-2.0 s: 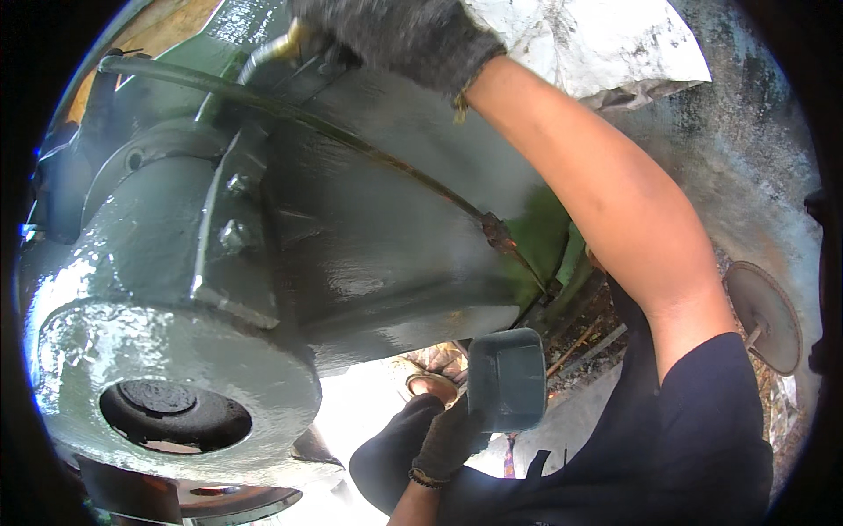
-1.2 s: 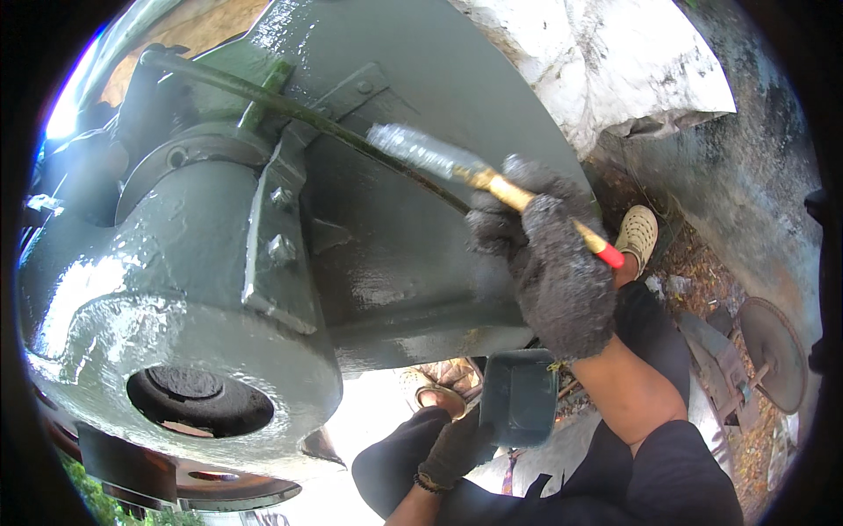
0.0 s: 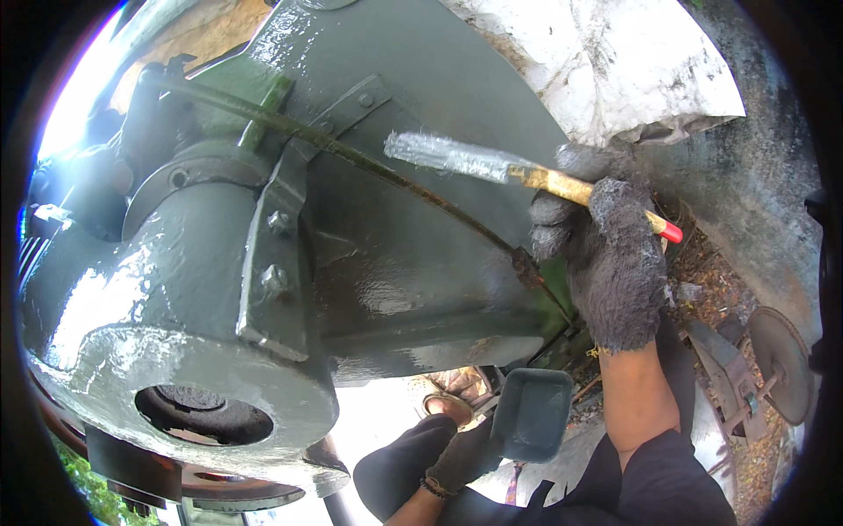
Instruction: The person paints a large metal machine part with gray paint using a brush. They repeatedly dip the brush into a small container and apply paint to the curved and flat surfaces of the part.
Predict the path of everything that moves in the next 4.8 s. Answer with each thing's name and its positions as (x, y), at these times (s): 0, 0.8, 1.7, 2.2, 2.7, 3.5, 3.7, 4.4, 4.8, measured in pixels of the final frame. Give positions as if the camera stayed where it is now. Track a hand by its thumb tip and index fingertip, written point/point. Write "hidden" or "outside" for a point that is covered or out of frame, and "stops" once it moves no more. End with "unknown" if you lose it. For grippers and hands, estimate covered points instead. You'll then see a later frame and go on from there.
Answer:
paintbrush with red-tipped wooden handle: (537, 178) (417, 63) (312, 68) (319, 75) (329, 66) (404, 40) (491, 21) (380, 47) (376, 40)
right hand: (585, 191)/(565, 165) (438, 72)/(425, 45) (336, 39)/(325, 7) (323, 46)/(317, 52) (338, 38)/(333, 47) (416, 22)/(404, 25) (517, 23)/outside (373, 41)/(370, 24) (387, 40)/(379, 27)

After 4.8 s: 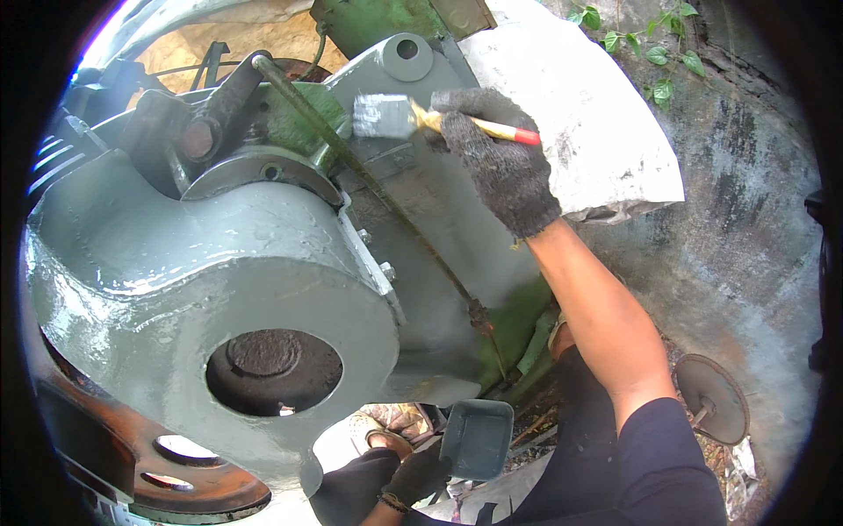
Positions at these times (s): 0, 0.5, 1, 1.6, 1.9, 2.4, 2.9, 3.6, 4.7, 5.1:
paintbrush with red-tipped wooden handle: (435, 121) (440, 126) (438, 122) (448, 98) (377, 79) (362, 74) (365, 67) (395, 80) (349, 21) (321, 33)
right hand: (444, 126)/(438, 111) (445, 124)/(438, 113) (466, 111)/(450, 98) (466, 87)/(452, 78) (387, 60)/(385, 65) (344, 53)/(362, 59) (330, 32)/(363, 43) (393, 46)/(400, 53) (345, 24)/(337, 11) (321, 32)/(316, 22)

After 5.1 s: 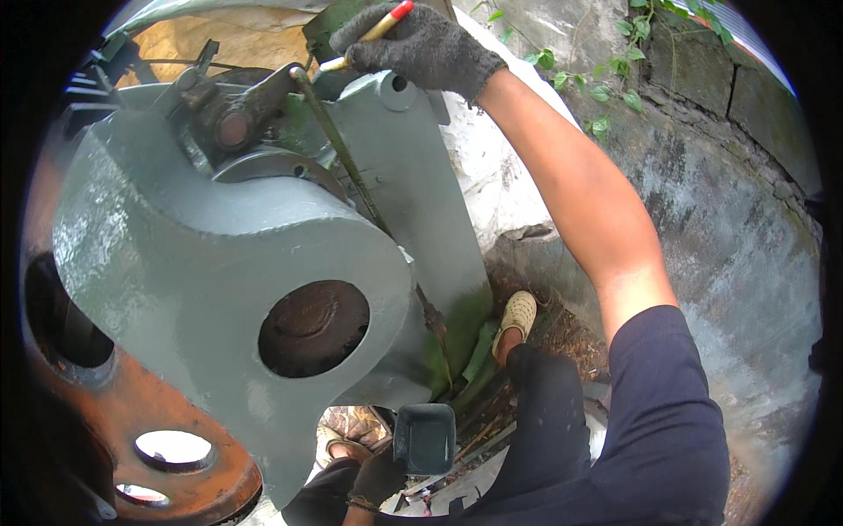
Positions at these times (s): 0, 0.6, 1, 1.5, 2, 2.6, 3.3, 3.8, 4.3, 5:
paintbrush with red-tipped wooden handle: (345, 60) (364, 87) (369, 86) (360, 58) (371, 55) (372, 83) (372, 62) (476, 107) (494, 317) (543, 303)
small gray plastic paint container: (425, 438) (426, 439) (427, 439) (427, 439) (428, 439) (428, 438) (426, 437) (423, 440) (427, 456) (447, 455)
left hand: (402, 467)/(403, 451) (405, 466)/(403, 451) (403, 469)/(403, 453) (403, 466)/(406, 449) (406, 462)/(408, 446) (406, 464)/(406, 448) (403, 465)/(404, 448) (399, 464)/(400, 450) (404, 475)/(401, 470) (416, 468)/(412, 452)
right hand: (348, 60)/(342, 49) (354, 82)/(350, 73) (364, 78)/(364, 73) (359, 49)/(353, 46) (376, 46)/(368, 47) (377, 70)/(371, 66) (367, 59)/(364, 53) (506, 110)/(492, 97) (505, 306)/(499, 305) (556, 298)/(547, 296)

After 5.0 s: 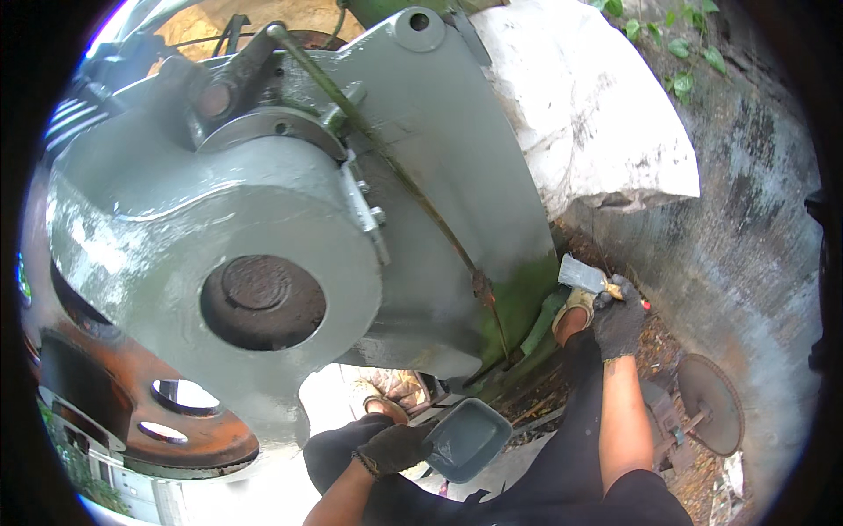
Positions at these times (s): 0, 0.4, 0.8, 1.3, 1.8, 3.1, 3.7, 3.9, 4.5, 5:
paintbrush with red-tipped wooden handle: (607, 285) (588, 269) (337, 49) (309, 32) (276, 67) (427, 167) (433, 157) (428, 135) (444, 101) (328, 25)
left hand: (431, 446)/(434, 429) (427, 433)/(432, 415) (435, 434)/(441, 416) (429, 436)/(437, 417) (428, 433)/(432, 416) (430, 434)/(432, 418) (424, 434)/(430, 415) (421, 434)/(429, 418) (450, 432)/(424, 435) (439, 433)/(428, 428)
right hand: (622, 282)/(613, 277) (598, 274)/(598, 256) (317, 63)/(306, 57) (287, 60)/(308, 61) (268, 87)/(291, 84) (418, 185)/(405, 166) (414, 172)/(400, 149) (400, 150)/(387, 128) (419, 115)/(411, 104) (335, 62)/(327, 51)

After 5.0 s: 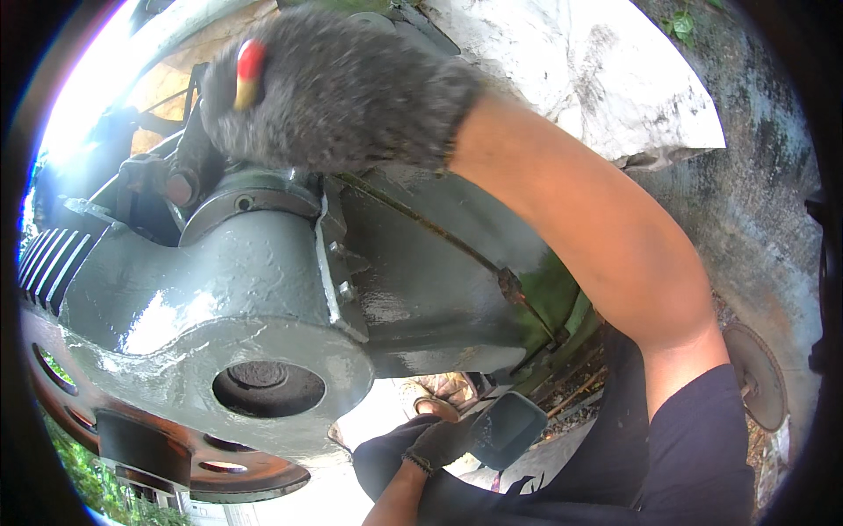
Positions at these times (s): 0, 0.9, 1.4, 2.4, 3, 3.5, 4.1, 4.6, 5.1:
paintbrush with red-tipped wooden handle: (246, 84) (224, 97) (229, 134) (243, 106) (194, 136) (219, 129) (221, 111) (229, 84) (629, 276)
small gray plastic paint container: (507, 430) (503, 432) (506, 429) (496, 434) (496, 435) (495, 434) (495, 428) (493, 432) (490, 444)
left hand: (480, 435)/(471, 430) (465, 436)/(470, 426) (464, 434)/(469, 426) (457, 438)/(463, 428) (465, 439)/(459, 435) (464, 440)/(459, 433) (460, 436)/(458, 431) (459, 442)/(465, 427) (469, 459)/(462, 450)
right hand: (267, 121)/(259, 110) (215, 136)/(242, 129) (210, 147)/(236, 131) (223, 135)/(242, 123) (187, 156)/(210, 133) (204, 163)/(230, 143) (205, 146)/(219, 126) (184, 122)/(203, 116) (652, 250)/(640, 251)

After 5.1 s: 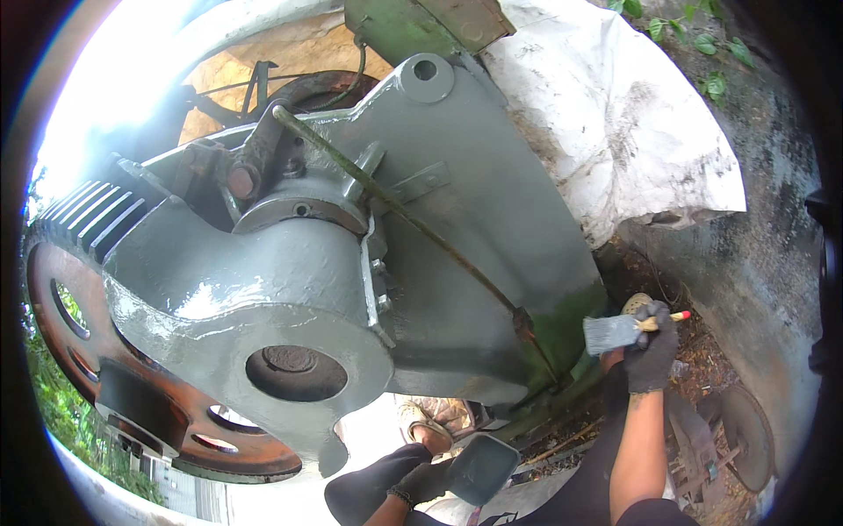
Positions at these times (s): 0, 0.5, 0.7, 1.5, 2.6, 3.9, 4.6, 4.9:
paintbrush with red-tipped wooden handle: (637, 327) (629, 301) (635, 304) (607, 310) (424, 182) (396, 149) (470, 184) (563, 310)
small gray plastic paint container: (482, 469) (500, 484) (496, 487) stops
left hand: (460, 480)/(454, 472) (482, 488)/(485, 482) (476, 493)/(477, 491) (469, 508)/(473, 495) stops
right hand: (662, 305)/(651, 305) (653, 302)/(640, 289) (647, 308)/(644, 294) (640, 311)/(629, 304) (390, 196)/(403, 191) (362, 191)/(396, 155) (461, 218)/(455, 187) (574, 298)/(567, 289)

